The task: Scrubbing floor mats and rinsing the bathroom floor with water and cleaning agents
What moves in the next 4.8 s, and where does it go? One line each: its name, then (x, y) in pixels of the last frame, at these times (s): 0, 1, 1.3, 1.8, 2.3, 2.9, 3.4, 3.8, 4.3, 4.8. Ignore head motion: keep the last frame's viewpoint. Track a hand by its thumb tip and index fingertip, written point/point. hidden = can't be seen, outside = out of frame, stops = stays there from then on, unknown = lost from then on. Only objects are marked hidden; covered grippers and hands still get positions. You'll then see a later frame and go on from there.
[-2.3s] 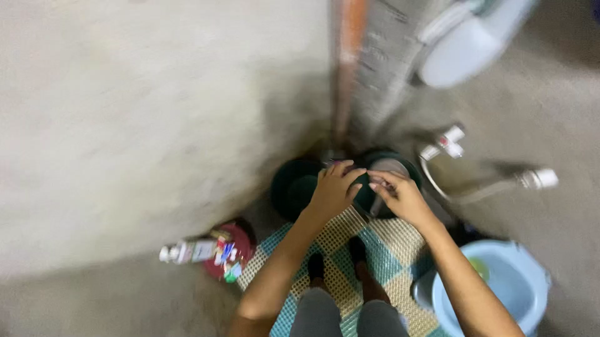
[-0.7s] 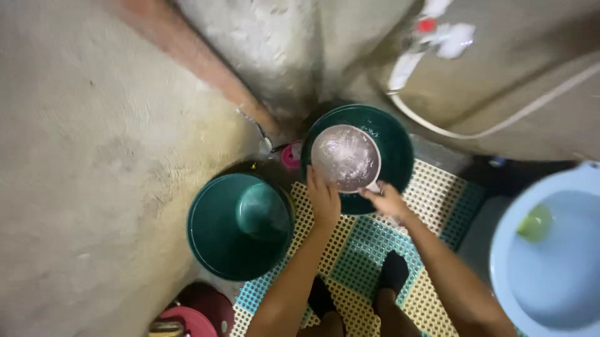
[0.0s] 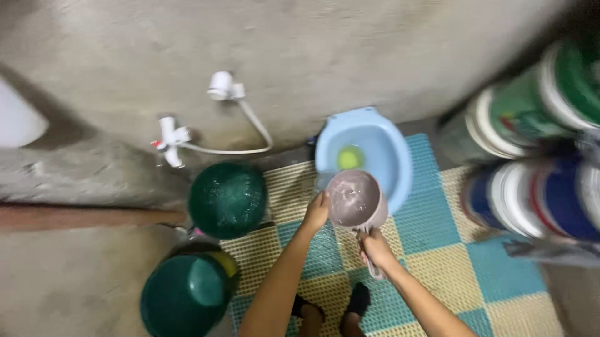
pale pink water dipper: (355, 200) (382, 128) (269, 175) (250, 179) (221, 195) (244, 192) (229, 197) (215, 189) (315, 182) (435, 160)
left hand: (327, 192)/(327, 189) (293, 178)/(284, 168) (182, 156)/(152, 160) (194, 154)/(171, 148) (199, 109)/(176, 118) (245, 219)/(245, 217) (220, 211)/(217, 204) (198, 200)/(196, 192) (287, 170)/(289, 167) (344, 175)/(349, 165)
right hand: (360, 234)/(361, 240) (369, 182)/(384, 165) (286, 211)/(293, 198) (246, 212)/(255, 202) (211, 204)/(210, 195) (260, 206)/(263, 203) (244, 202)/(249, 207) (236, 209)/(241, 218) (318, 214)/(318, 215) (400, 192)/(415, 190)

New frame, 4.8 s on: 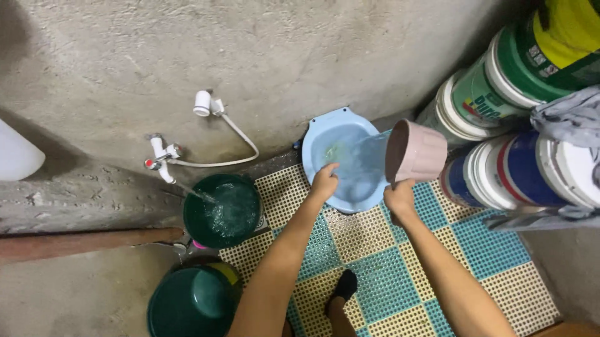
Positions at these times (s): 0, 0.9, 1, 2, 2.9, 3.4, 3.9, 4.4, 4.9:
pale pink water dipper: (415, 153) (239, 203) (235, 205) (225, 197) (497, 93) (417, 114) (228, 192) (245, 205) (225, 204)
left hand: (335, 176)/(339, 166) (238, 221)/(238, 210) (225, 235)/(225, 230) (211, 219)/(208, 214) (400, 131)/(399, 125) (374, 156)/(374, 154) (217, 214)/(218, 212) (218, 229)/(220, 221) (210, 222)/(209, 217)
right hand: (388, 186)/(402, 182) (255, 228)/(259, 217) (250, 227)/(248, 223) (248, 221)/(252, 223) (457, 152)/(475, 143) (416, 161)/(423, 160) (248, 208)/(251, 205) (254, 219)/(253, 216) (251, 229)/(250, 222)

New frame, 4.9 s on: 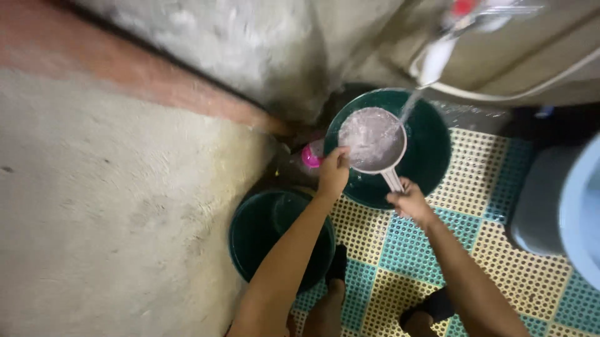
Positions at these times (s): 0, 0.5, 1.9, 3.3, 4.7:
pale pink water dipper: (372, 140) (487, 165) outside outside hidden
left hand: (345, 156)/(347, 149) (484, 134)/(491, 128) outside outside unknown
right hand: (387, 196)/(390, 185) (467, 265)/(475, 242) outside outside outside

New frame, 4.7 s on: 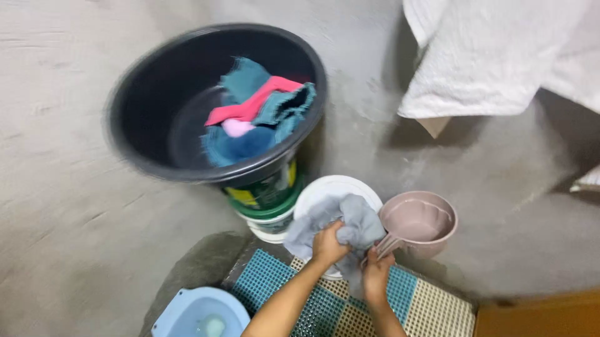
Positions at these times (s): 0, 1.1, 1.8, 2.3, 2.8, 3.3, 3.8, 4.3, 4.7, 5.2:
pale pink water dipper: (417, 224) (354, 168) (381, 155) (330, 66) (300, 43) (317, 39) (299, 18) (300, 5) (276, 20) outside
grey garment: (336, 229) (55, 28) (156, 128) (184, 147) (177, 131) (189, 107) (181, 113) stops
bundle of teal and pink clothes: (255, 112) (255, 112) (255, 112) (255, 112) (255, 112) (255, 112) (265, 128) (283, 116) (275, 127) (276, 130)
left hand: (349, 245)/(345, 224) (40, 18)/outside (217, 129)/(214, 109) (143, 94)/(148, 76) (209, 147)/(211, 132) (230, 131)/(228, 113) (247, 166)/(277, 119) (271, 112)/(260, 102) (278, 146)/(249, 124) (247, 120)/(241, 127)
right hand: (371, 247)/(375, 243) (306, 181)/(302, 177) (298, 174)/(315, 174) (261, 148)/(284, 130) (260, 130)/(274, 108) (285, 120)/(298, 102) (289, 113)/(296, 92) (291, 106)/(296, 83) (290, 108)/(291, 92) (292, 102)/(290, 81)

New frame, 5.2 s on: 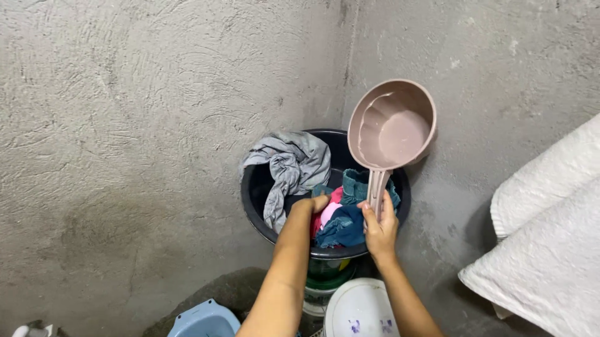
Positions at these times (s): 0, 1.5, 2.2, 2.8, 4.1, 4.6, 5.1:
pale pink water dipper: (393, 125) outside outside outside stops
empty green bucket: hidden outside outside outside outside (394, 325) (387, 327)
left hand: (331, 191)/(325, 192) outside outside outside outside (346, 315)/(329, 288) (330, 313)/(325, 295)
right hand: (367, 204)/(374, 188) outside outside outside outside outside outside/(416, 320)

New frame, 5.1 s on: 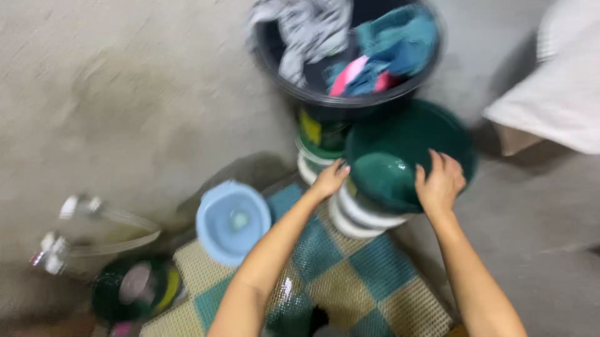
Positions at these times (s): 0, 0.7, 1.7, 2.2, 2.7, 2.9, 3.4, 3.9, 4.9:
bright pink soap dish: (121, 330) (121, 330) (143, 310) outside outside outside outside outside outside
white and red sachet: (100, 320) (100, 320) (100, 320) outside outside outside outside outside outside
left hand: (347, 167)/(341, 156) (97, 328)/(97, 321) (149, 316)/(148, 315) outside outside outside outside outside outside
right hand: (419, 168)/(433, 150) (116, 304)/(107, 301) (151, 317)/(149, 308) (145, 318)/(150, 302) outside outside outside outside outside

